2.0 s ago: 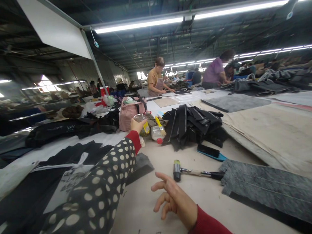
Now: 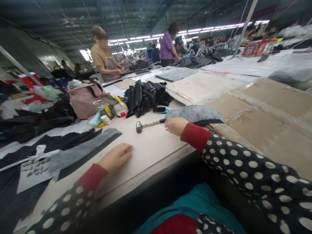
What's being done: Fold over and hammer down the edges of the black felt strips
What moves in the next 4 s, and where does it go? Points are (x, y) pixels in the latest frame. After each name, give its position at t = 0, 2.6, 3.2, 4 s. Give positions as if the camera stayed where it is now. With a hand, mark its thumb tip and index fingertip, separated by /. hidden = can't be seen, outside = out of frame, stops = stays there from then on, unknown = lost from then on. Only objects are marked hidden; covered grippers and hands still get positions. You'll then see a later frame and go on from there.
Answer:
black and grey felt strip: (196, 115) hidden (144, 148) (135, 152)
left hand: (131, 153)/(135, 149) (151, 129)/(152, 124) (115, 142)/(115, 140) (117, 141)/(119, 141)

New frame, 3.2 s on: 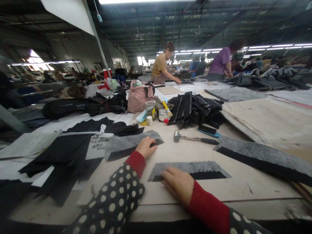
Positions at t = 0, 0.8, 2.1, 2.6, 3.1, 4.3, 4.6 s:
black and grey felt strip: (190, 171) (184, 172) (184, 172) (184, 172) (184, 172) (192, 165) (191, 167)
black felt strip: (131, 143) (134, 143) (132, 143) (88, 132) (104, 129) (194, 176) (192, 176)
left hand: (156, 146)/(156, 143) (159, 146)/(160, 147) (151, 140)/(152, 139) (69, 124)/(73, 128) (100, 150)/(100, 143) (158, 175)/(159, 167) (157, 175)/(159, 167)
right hand: (166, 181)/(164, 179) (169, 150)/(163, 148) (157, 150)/(158, 149) (152, 151)/(152, 148) (159, 137)/(148, 148) (219, 171)/(218, 170) (215, 172)/(216, 173)

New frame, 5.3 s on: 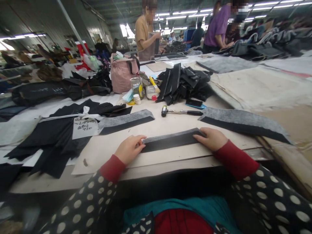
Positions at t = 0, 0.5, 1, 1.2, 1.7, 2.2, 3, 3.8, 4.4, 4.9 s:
black and grey felt strip: (172, 135) (170, 136) (171, 136) (171, 136) (171, 137) (177, 135) (182, 134) (163, 135) (162, 135) (165, 133)
black felt strip: (172, 142) (170, 142) (171, 142) (171, 143) (170, 143) (177, 141) (183, 139) (155, 140) (154, 139) (162, 138)
left hand: (144, 145)/(147, 139) (144, 145)/(146, 138) (145, 145)/(150, 140) (145, 144)/(149, 147) (150, 143)/(154, 139) (166, 155)/(166, 140) (179, 138)/(184, 135) (194, 139)/(197, 136) (194, 138)/(194, 137) (193, 141)/(197, 137)
right hand: (194, 135)/(200, 138) (195, 137)/(202, 139) (196, 137)/(199, 132) (199, 139)/(196, 137) (192, 141)/(187, 134) (192, 148)/(193, 135) (197, 139)/(198, 133) (200, 137)/(199, 136) (201, 139)/(195, 137) (201, 142)/(197, 138)

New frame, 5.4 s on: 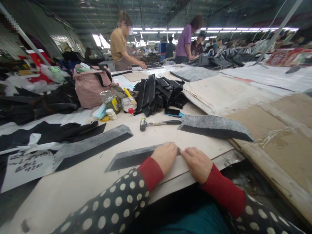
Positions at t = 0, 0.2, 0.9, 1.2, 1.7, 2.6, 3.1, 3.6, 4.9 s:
black and grey felt strip: (145, 151) (142, 152) (142, 151) (142, 151) (142, 150) (163, 144) (161, 151) (156, 147) (142, 152)
black felt strip: (142, 158) (137, 158) (130, 159) (169, 149) (170, 150) (164, 151) (161, 155) (156, 154) (143, 158)
left hand: (174, 153)/(177, 148) (175, 150)/(175, 149) (172, 151)/(170, 140) (164, 143)/(167, 142) (165, 144)/(169, 144) (160, 146)/(164, 143) (160, 148)/(163, 148) (148, 148)/(155, 145) (136, 151)/(143, 150)
right hand: (185, 157)/(181, 154) (187, 159)/(182, 156) (172, 144)/(174, 146) (176, 143)/(175, 143) (177, 143)/(172, 143) (176, 144)/(168, 140) (165, 148)/(168, 149) (165, 147)/(159, 145) (146, 153)/(148, 153)

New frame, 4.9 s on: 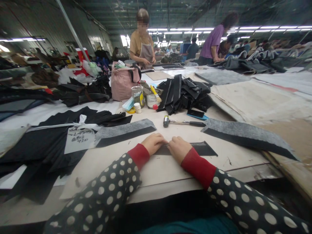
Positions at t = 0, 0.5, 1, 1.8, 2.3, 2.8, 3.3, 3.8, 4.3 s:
black and grey felt strip: (166, 146) (164, 145) (187, 146) (193, 185) (190, 179) (191, 180) stops
black felt strip: (166, 151) (163, 150) (191, 151) (186, 186) (183, 181) (185, 183) stops
left hand: (161, 144)/(167, 144) (153, 144)/(159, 142) (158, 148)/(159, 146) (173, 144)/(175, 136) (165, 139)/(169, 138) (164, 139)/(169, 141) (161, 136)/(167, 135) (169, 143)/(174, 141) (169, 143)/(175, 142)
right hand: (169, 147)/(171, 148) (169, 147)/(161, 144) (162, 149)/(162, 148) (178, 143)/(177, 137) (176, 142)/(172, 139) (175, 143)/(171, 142) (170, 145)/(172, 145) (180, 139)/(177, 139) (181, 142)/(177, 142)

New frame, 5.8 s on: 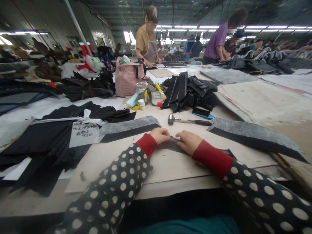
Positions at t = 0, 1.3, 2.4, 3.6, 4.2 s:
black and grey felt strip: (179, 144) (204, 145) (206, 148) (170, 138) (170, 137)
black felt strip: (175, 147) (208, 150) (210, 152) (167, 141) (167, 141)
left hand: (170, 138)/(169, 139) (166, 137)/(169, 139) (170, 139)/(171, 140) (194, 143)/(197, 142) (195, 144)/(194, 146)
right hand: (180, 143)/(177, 137) (174, 140)/(170, 139) (172, 143)/(176, 141) (203, 144)/(198, 139) (200, 145)/(200, 146)

